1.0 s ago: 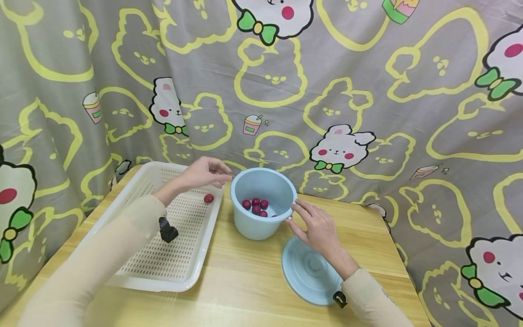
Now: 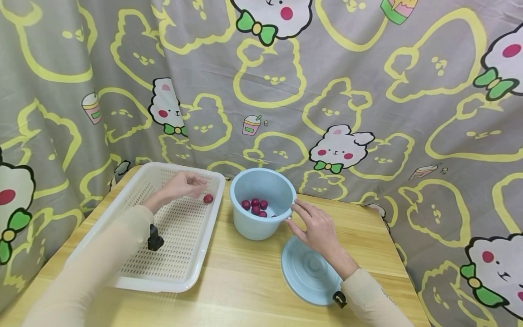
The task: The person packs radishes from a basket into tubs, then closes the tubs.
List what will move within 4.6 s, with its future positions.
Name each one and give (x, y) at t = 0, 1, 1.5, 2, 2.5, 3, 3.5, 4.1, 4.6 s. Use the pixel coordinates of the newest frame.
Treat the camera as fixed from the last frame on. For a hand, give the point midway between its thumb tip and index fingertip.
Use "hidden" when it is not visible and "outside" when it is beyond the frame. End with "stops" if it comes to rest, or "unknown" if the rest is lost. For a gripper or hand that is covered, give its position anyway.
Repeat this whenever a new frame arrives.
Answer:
small red radish: (208, 198) (208, 198) (208, 198) (209, 199) (210, 198) (206, 190) (210, 180) (231, 176) (251, 178)
left hand: (204, 187) (203, 198) (205, 199) (209, 200) (210, 201) (204, 192) (210, 181) (230, 177) (250, 180)

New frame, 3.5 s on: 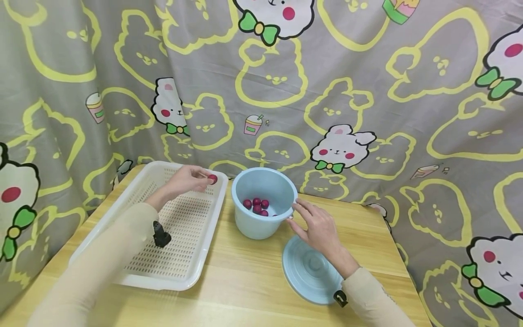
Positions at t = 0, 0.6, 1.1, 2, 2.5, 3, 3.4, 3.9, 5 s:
small red radish: (212, 179) (233, 175) (252, 177) (267, 192) hidden hidden hidden hidden hidden
left hand: (212, 180) (232, 176) (252, 179) (267, 194) (269, 194) (281, 200) (299, 226) (304, 251) (295, 272)
right hand: (290, 214) (290, 214) (291, 215) (291, 214) (291, 214) (292, 214) (303, 223) (324, 245) (335, 276)

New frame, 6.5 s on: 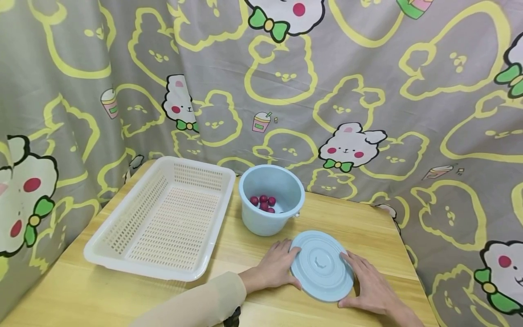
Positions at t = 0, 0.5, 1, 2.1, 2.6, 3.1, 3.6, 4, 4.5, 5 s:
round light blue lid: (322, 263) (322, 264) (323, 266) (330, 262) (315, 248) (289, 222) (279, 204) (274, 195) (270, 189) (270, 188)
left hand: (302, 270) (303, 272) (305, 272) (304, 272) (286, 260) (263, 235) (252, 214) (249, 203) (246, 196) (247, 193)
right hand: (341, 279) (341, 280) (341, 283) (353, 284) (339, 267) (313, 240) (300, 221) (295, 210) (290, 203) (290, 200)

